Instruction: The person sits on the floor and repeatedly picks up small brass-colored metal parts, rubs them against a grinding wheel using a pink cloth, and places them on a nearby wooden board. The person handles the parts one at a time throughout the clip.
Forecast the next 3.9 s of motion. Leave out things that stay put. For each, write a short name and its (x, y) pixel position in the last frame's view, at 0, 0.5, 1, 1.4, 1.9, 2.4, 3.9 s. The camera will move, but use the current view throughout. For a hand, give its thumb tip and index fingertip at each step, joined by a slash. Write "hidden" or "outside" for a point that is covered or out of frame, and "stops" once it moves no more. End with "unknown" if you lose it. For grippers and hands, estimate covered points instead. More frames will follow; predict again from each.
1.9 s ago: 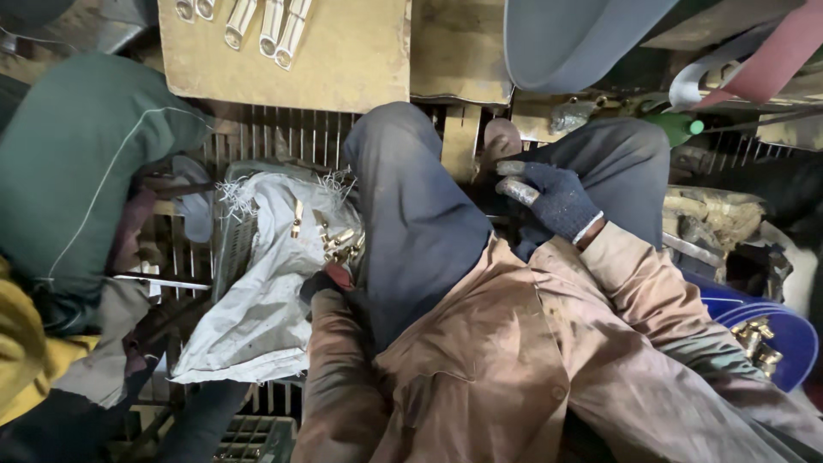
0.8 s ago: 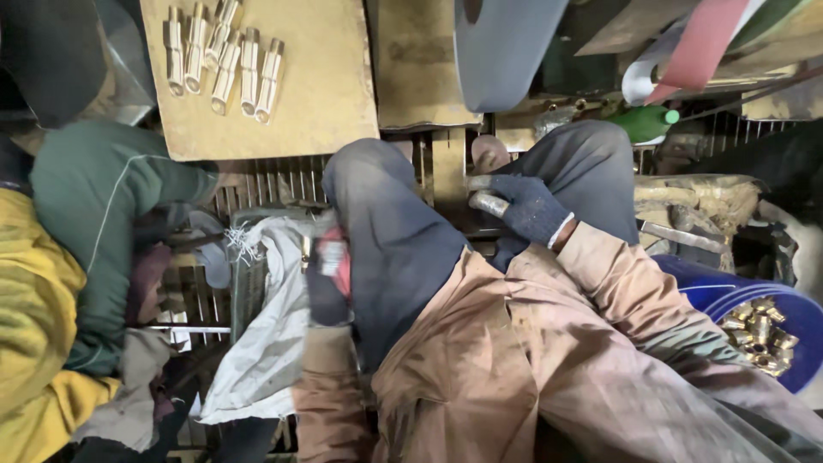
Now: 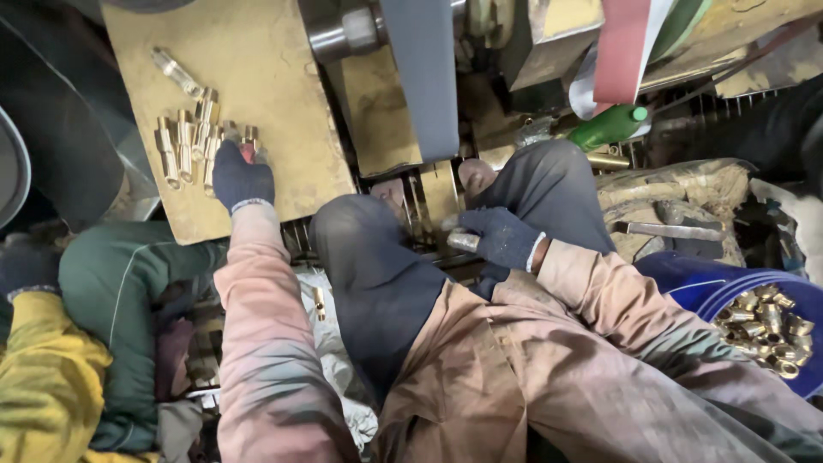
brass faucet body: (252, 144) (265, 151) (239, 199) (396, 243) (472, 236) (454, 167) (449, 167)
left hand: (248, 153)/(242, 149) (266, 160)/(264, 156) (255, 226)/(266, 235) (381, 249)/(377, 237) (440, 261)/(445, 235) (423, 189)/(427, 185) (424, 188)/(428, 190)
right hand: (453, 240)/(448, 224) (453, 240)/(450, 226) (456, 241)/(450, 227) (454, 276)/(438, 243) (506, 249)/(490, 215) (490, 168)/(481, 150) (488, 161)/(478, 145)

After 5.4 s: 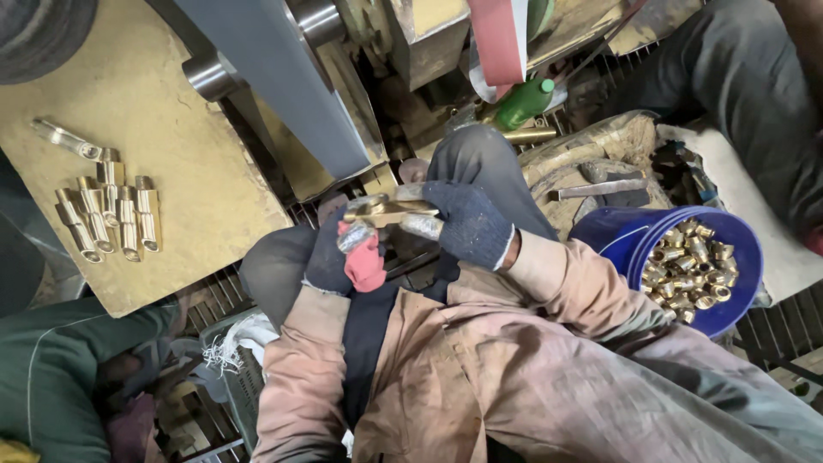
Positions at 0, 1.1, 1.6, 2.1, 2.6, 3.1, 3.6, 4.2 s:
brass faucet body: (388, 211) (353, 183) (344, 191) (384, 219) (419, 278) (392, 218) (369, 176) (370, 176)
left hand: (346, 217)/(357, 211) (316, 198)/(330, 191) (334, 199)/(333, 192) (390, 257)/(376, 221) (392, 282)/(396, 260) (349, 244)/(358, 229) (318, 192)/(331, 192) (338, 189)/(349, 184)
right hand: (407, 221)/(402, 192) (382, 161)/(372, 163) (368, 163)/(355, 169) (410, 210)/(393, 203) (426, 258)/(412, 267) (423, 222)/(399, 200) (387, 170)/(376, 158) (380, 178)/(376, 159)

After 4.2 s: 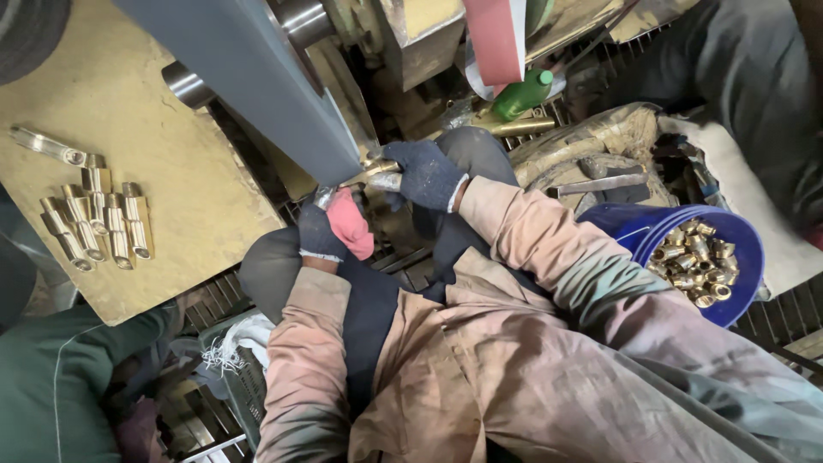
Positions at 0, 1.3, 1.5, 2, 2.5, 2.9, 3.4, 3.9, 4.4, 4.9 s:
brass faucet body: (364, 175) (328, 199) (327, 197) (331, 196) (340, 198) (392, 256) (402, 255) (400, 247) (401, 246) (384, 215)
left hand: (332, 188)/(344, 182) (306, 223)/(305, 225) (301, 215)/(306, 217) (321, 215)/(323, 219) (346, 218)/(340, 228) (363, 291)/(354, 286) (362, 285)/(351, 269) (382, 275)/(374, 249) (375, 274)/(367, 251) (356, 247)/(352, 231)
right hand: (374, 179)/(369, 160) (362, 186)/(353, 191) (359, 179)/(349, 184) (354, 176)/(340, 182) (357, 183)/(339, 191) (432, 239)/(402, 217) (430, 258)/(404, 226) (426, 250)/(403, 223) (426, 253)/(405, 224) (411, 221)/(392, 195)

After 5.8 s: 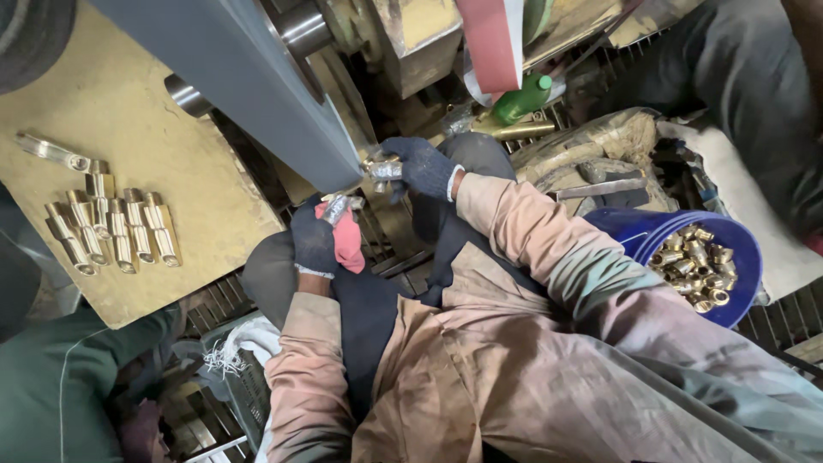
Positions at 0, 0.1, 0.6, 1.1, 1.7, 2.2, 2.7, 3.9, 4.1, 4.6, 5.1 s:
brass faucet body: (360, 181) (359, 183) (371, 197) (402, 227) (382, 180) (366, 179) (375, 177) (382, 173) (370, 175) (383, 182) (424, 256)
left hand: (337, 206)/(341, 203) (337, 204)/(339, 201) (320, 216)/(340, 221) (361, 256)/(371, 247) (351, 192)/(361, 185) (339, 187)/(350, 178) (342, 181)/(355, 171) (349, 182)/(358, 169) (344, 187)/(353, 171) (358, 197)/(367, 190) (383, 274)/(385, 250)
right hand: (374, 171)/(371, 164) (373, 169)/(372, 166) (394, 205)/(382, 183) (428, 251)/(413, 210) (400, 193)/(396, 163) (377, 183)/(376, 159) (388, 179)/(386, 155) (400, 171)/(400, 155) (381, 170)/(391, 155) (408, 186)/(403, 165) (459, 252)/(433, 226)

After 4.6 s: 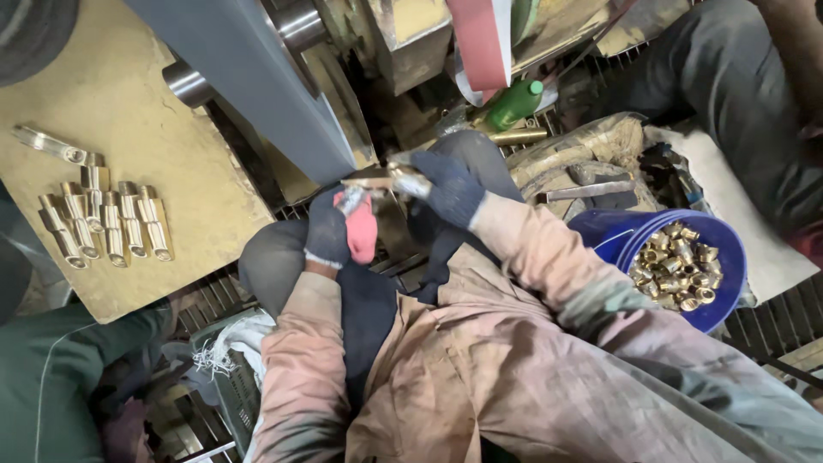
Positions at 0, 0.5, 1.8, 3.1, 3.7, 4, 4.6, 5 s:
brass faucet body: (377, 180) (415, 250) (364, 213) (360, 213) (381, 266) (344, 288) (275, 383) (319, 396)
left hand: (352, 196)/(361, 190) (375, 268)/(377, 245) (337, 214)/(346, 209) (342, 200)/(344, 191) (380, 278)/(373, 262) (349, 306)/(323, 290) (271, 388)/(261, 387) (330, 406)/(325, 411)
right hand: (401, 182)/(396, 161) (449, 245)/(424, 221) (397, 239)/(393, 216) (375, 232)/(363, 214) (390, 282)/(368, 267) (378, 276)/(352, 249) (381, 243)/(371, 229) (376, 246)/(368, 235)

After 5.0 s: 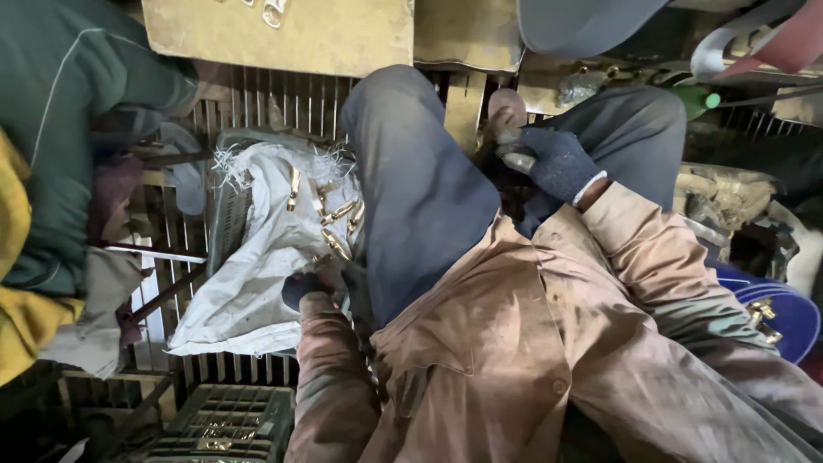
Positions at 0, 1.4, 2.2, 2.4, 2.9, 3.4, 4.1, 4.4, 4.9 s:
brass faucet body: (275, 6) outside (302, 113) (373, 167) (493, 210) (520, 199) (492, 168) (469, 108) (468, 84)
left hand: (323, 278)/(315, 279) (292, 5)/outside (324, 149)/(324, 145) (383, 192)/(384, 188) (462, 211)/(467, 205) (472, 220)/(480, 213) (442, 179)/(449, 161) (412, 108)/(431, 98) (418, 63)/(432, 69)
right hand: (508, 160)/(503, 145) (509, 165)/(508, 153) (518, 160)/(512, 142) (535, 175)/(520, 142) (589, 204)/(565, 160) (615, 203)/(572, 153) (576, 192)/(563, 154) (545, 134)/(539, 108) (544, 92)/(531, 95)

